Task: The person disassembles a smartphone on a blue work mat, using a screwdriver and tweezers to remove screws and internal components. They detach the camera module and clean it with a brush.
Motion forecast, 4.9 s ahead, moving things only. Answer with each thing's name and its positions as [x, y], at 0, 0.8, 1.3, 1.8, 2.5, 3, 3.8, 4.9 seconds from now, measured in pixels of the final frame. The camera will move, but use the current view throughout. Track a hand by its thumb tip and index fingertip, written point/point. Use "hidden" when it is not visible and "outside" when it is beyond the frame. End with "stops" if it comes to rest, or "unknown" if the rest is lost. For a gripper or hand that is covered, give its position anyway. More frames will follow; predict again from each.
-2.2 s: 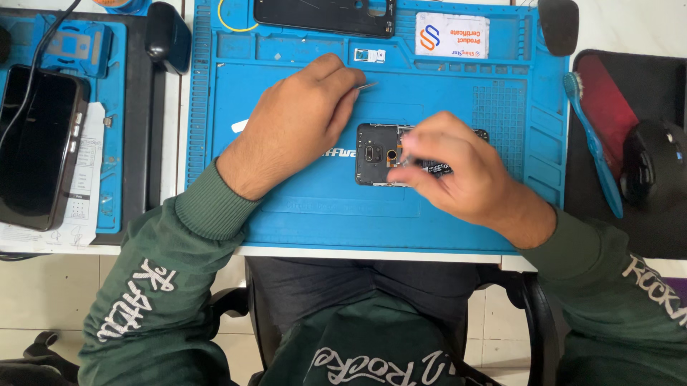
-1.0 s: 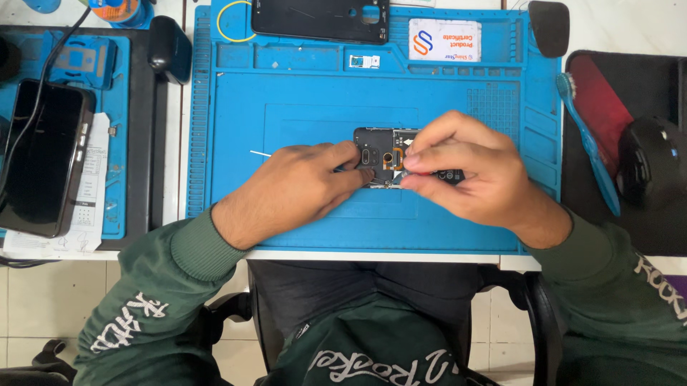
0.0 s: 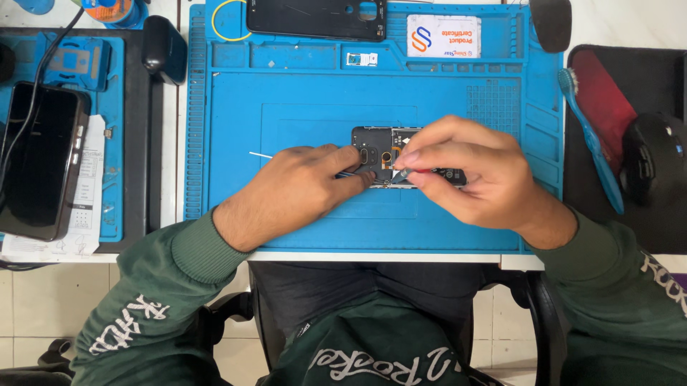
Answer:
opened black smartphone: [414, 158] [414, 158] [414, 158] [407, 155] [399, 158] [386, 166] [376, 172] [368, 177]
red-capped precision screwdriver: [406, 173] [401, 163] [503, 69] [461, 122] [450, 130] [436, 134] [426, 144] [361, 179]
long metal tweezers: [306, 165] [307, 170] [288, 122] [269, 74] [316, 79] [316, 86] hidden hidden
left hand: [346, 188]/[371, 178] [349, 198]/[374, 184] [325, 167]/[354, 153] [309, 67]/[321, 52] [327, 83]/[341, 63] [332, 90]/[344, 69] [343, 110]/[370, 98] [276, 104]/[295, 95]
right hand: [412, 174]/[408, 160] [396, 186]/[401, 138] [491, 85]/[530, 9] [437, 182]/[445, 115] [437, 198]/[435, 128] [426, 201]/[419, 129] [416, 215]/[410, 136] [367, 166]/[340, 167]

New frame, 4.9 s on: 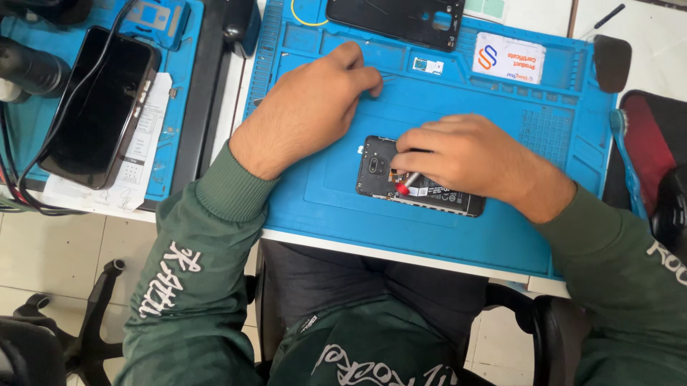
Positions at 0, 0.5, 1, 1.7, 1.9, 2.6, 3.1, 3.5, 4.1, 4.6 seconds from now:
opened black smartphone: [421, 179] [421, 179] [421, 179] [427, 171] [431, 184] [447, 175] [448, 190] [450, 180] [450, 151] [459, 149]
red-capped precision screwdriver: [412, 178] [407, 177] [433, 161] [472, 103] [458, 110] stops
long metal tweezers: hidden hidden hidden [380, 110] [381, 113] [416, 108] [407, 137] [543, 204] [482, 210] [587, 159]
left hand: [351, 91]/[372, 87] [352, 101]/[373, 97] [359, 118]/[378, 117] [361, 198]/[390, 123] [368, 200]/[402, 129] [403, 153]/[427, 126] [421, 147]/[421, 98] [411, 131]/[425, 94] [458, 152]/[463, 90] [458, 128]/[468, 88]
right hand: [421, 167]/[397, 162] [406, 167]/[393, 163] [426, 152]/[410, 145] [452, 114]/[461, 91] [425, 202]/[428, 142] [436, 134]/[455, 85] [434, 131]/[419, 106] [495, 224]/[529, 190] [460, 219]/[483, 194] [524, 152]/[536, 140]

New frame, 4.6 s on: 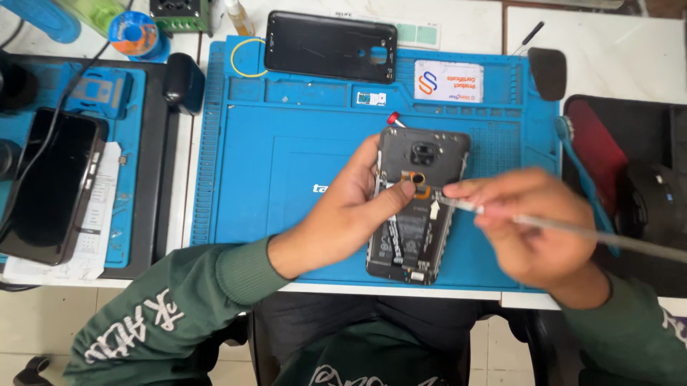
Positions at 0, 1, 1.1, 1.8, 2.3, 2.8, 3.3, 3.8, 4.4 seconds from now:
opened black smartphone: [416, 206] [410, 219] [410, 218] [408, 223] [407, 223] [405, 214] [405, 215] [403, 210] [402, 208]
long metal tweezers: [547, 223] [495, 273] [491, 269] [488, 269] [487, 271] [500, 261] [503, 258] [497, 259] [498, 240]
left hand: [410, 189]/[415, 140] [404, 195]/[407, 164] [400, 192]/[406, 167] [398, 181]/[407, 162] [404, 199]/[407, 162] [406, 200]/[405, 161] [400, 191]/[404, 166] [401, 192]/[399, 154] [398, 187]/[396, 158]
right hand: [481, 214]/[490, 203] [439, 240]/[438, 224] [438, 237]/[439, 223] [432, 233]/[434, 221] [432, 233]/[432, 221] [441, 227]/[443, 217] [435, 220]/[442, 209] [433, 214]/[436, 208] [424, 207]/[436, 200]

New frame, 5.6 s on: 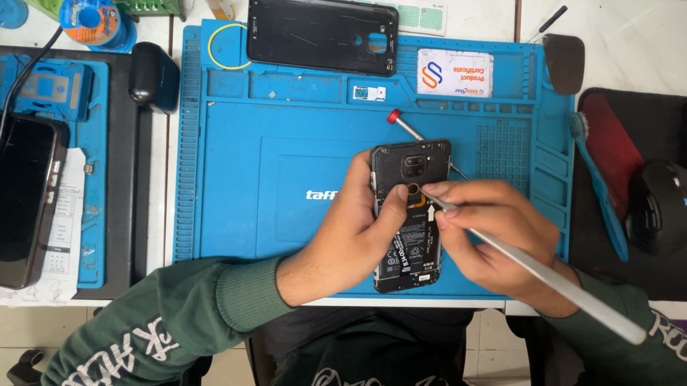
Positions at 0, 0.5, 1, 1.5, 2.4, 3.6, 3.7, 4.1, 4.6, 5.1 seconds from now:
opened black smartphone: [409, 216] [405, 215] [411, 214] [409, 213] [424, 218] [424, 226] [422, 226] [419, 228] stops
long metal tweezers: [520, 257] [519, 259] [530, 268] [504, 280] [460, 215] [566, 177] [561, 165] [544, 157] [547, 161] [539, 154]
left hand: [406, 194]/[405, 161] [413, 202]/[409, 155] [417, 208]/[414, 158] [406, 191]/[409, 154] [410, 209]/[420, 150] [419, 223]/[441, 166] [422, 224]/[443, 169] [420, 231]/[441, 174] [422, 235]/[441, 177] [424, 215]/[434, 188]
right hand: [436, 211]/[453, 208] [440, 218]/[453, 213] [445, 220]/[461, 219] [433, 218]/[444, 218] [425, 206]/[450, 198] [513, 188]/[528, 173] [506, 186]/[520, 174] [480, 192]/[496, 185] [481, 196]/[493, 184] [478, 187]/[491, 177]

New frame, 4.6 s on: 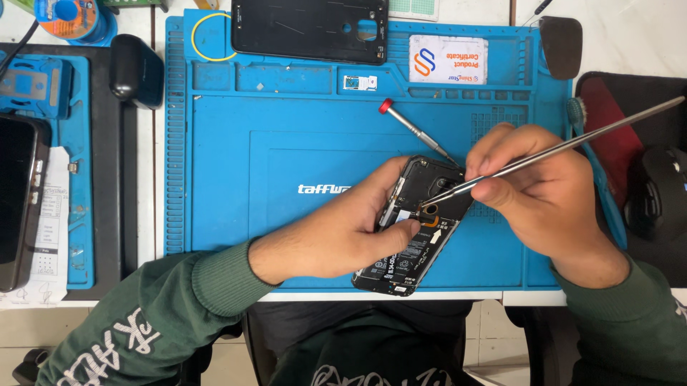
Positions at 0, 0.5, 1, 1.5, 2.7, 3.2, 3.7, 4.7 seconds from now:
opened black smartphone: [413, 225] [411, 228] [413, 219] [406, 220] [411, 213] [407, 212] [411, 213] [426, 201]
long metal tweezers: [545, 153] [537, 146] [483, 202] [464, 223] [547, 270] [532, 271] [546, 216] [490, 140]
left hand: [416, 232]/[436, 172] [418, 211]/[429, 182] [413, 200]/[422, 164] [413, 195]/[414, 163] [410, 199]/[406, 162] [410, 190]/[403, 157] [408, 189]/[407, 155] [416, 193]/[412, 148]
right hand: [476, 191]/[490, 178] [473, 181]/[488, 171] [431, 210]/[458, 149] [426, 211]/[448, 167] [465, 224]/[471, 214] [449, 223]/[454, 215] [470, 212]/[499, 186] [431, 195]/[454, 144]

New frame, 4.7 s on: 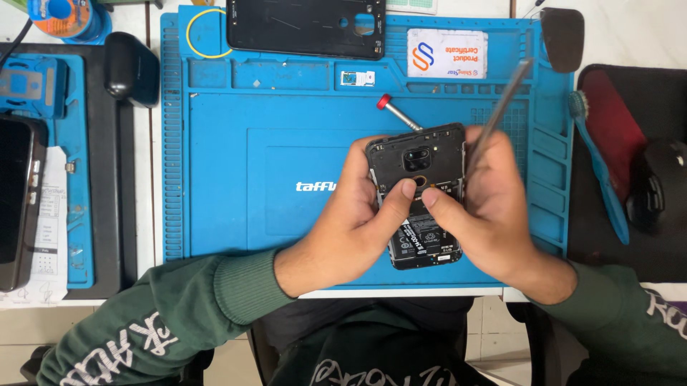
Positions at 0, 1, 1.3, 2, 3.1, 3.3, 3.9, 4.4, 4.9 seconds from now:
left hand: [410, 190]/[406, 143] [413, 190]/[410, 156] [412, 192]/[412, 156] [410, 187]/[408, 148] [410, 194]/[412, 150] [410, 192]/[412, 143] [412, 188]/[402, 135] [411, 196]/[397, 144] [414, 194]/[395, 149]
right hand: [426, 191]/[449, 139] [425, 191]/[444, 151] [430, 191]/[449, 150] [426, 197]/[444, 153] [428, 193]/[445, 147] [429, 192]/[445, 146] [429, 190]/[448, 154] [429, 194]/[445, 159] [433, 199]/[446, 164]

